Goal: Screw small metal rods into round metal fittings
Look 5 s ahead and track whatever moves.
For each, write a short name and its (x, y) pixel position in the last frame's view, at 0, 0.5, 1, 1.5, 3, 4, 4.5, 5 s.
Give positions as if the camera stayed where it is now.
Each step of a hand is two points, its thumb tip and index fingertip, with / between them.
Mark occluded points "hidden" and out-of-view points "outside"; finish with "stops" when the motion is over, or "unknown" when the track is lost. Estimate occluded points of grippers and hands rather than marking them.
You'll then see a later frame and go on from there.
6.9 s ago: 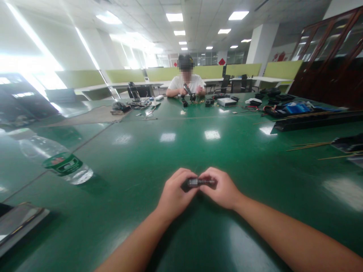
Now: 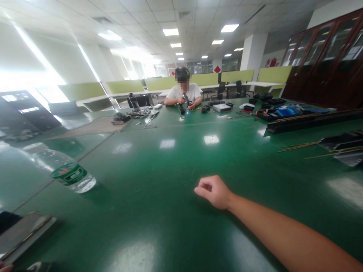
round metal fitting with rod: hidden hidden (138, 190) (197, 183) (198, 186) (195, 181) stops
right hand: (195, 190)/(203, 196) (194, 191)/(202, 196) (195, 192)/(203, 197) (204, 173)/(205, 187) (203, 176)/(205, 191) (204, 183)/(204, 172) (203, 187)/(200, 180) (202, 186)/(199, 182)

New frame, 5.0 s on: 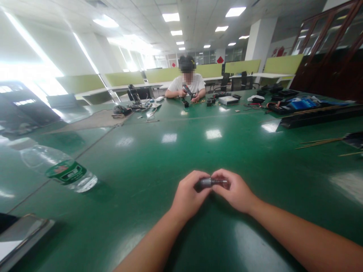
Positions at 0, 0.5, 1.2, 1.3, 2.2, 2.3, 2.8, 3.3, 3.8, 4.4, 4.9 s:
round metal fitting with rod: (208, 183) (208, 185) (207, 184) (208, 184) (206, 183) (206, 183) (204, 181) (202, 179) (201, 178) stops
left hand: (209, 187)/(211, 180) (210, 188)/(212, 181) (211, 187)/(211, 181) (211, 187)/(211, 181) (209, 185)/(210, 179) (209, 185)/(210, 179) (208, 185)/(207, 177) (206, 184)/(206, 175) (205, 183)/(204, 174) stops
right hand: (215, 187)/(211, 182) (213, 187)/(212, 184) (214, 187)/(213, 186) (214, 186)/(214, 185) (213, 185)/(214, 184) (214, 184)/(215, 183) (214, 182)/(215, 182) (215, 180)/(216, 180) (216, 178)/(217, 179) stops

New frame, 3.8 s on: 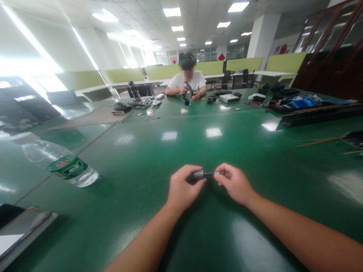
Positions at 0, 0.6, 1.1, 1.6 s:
round metal fitting with rod: (200, 175) (199, 174) (198, 174) (192, 166)
left hand: (204, 179)/(203, 171) (203, 179)/(202, 171) (202, 178)/(201, 171) (199, 168)/(196, 163)
right hand: (215, 175)/(216, 176) (215, 175)/(217, 175) (216, 174)/(217, 175) (232, 157)/(234, 172)

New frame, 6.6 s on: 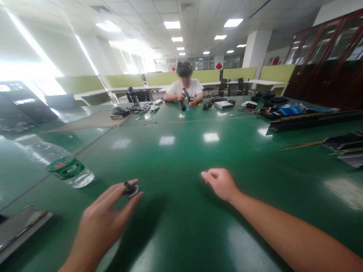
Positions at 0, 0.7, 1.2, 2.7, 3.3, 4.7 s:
round metal fitting with rod: (132, 190) (198, 189) (195, 184) (190, 178) (193, 181) (192, 186)
left hand: (149, 193)/(146, 180) (193, 190)/(203, 182) (198, 188)/(201, 173) (196, 184)/(192, 178) (194, 186)/(194, 179) (195, 188)/(197, 181)
right hand: (202, 173)/(208, 185) (202, 188)/(202, 187) (202, 188)/(201, 188) (203, 186)/(200, 183) (201, 188)/(199, 178) (200, 189)/(197, 186)

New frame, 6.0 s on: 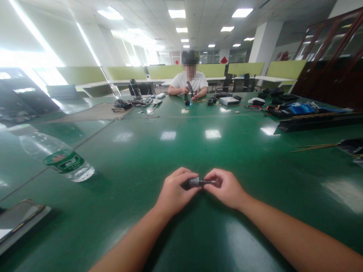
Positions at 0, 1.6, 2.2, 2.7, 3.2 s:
round metal fitting with rod: (195, 182) (184, 170) (141, 177) (110, 204) outside
left hand: (199, 186)/(199, 178) (191, 173)/(185, 167) (151, 181)/(144, 176) unknown
right hand: (206, 186)/(205, 183) (216, 167)/(215, 173) (216, 163)/(219, 178) (215, 163)/(217, 179) (207, 173)/(212, 185)

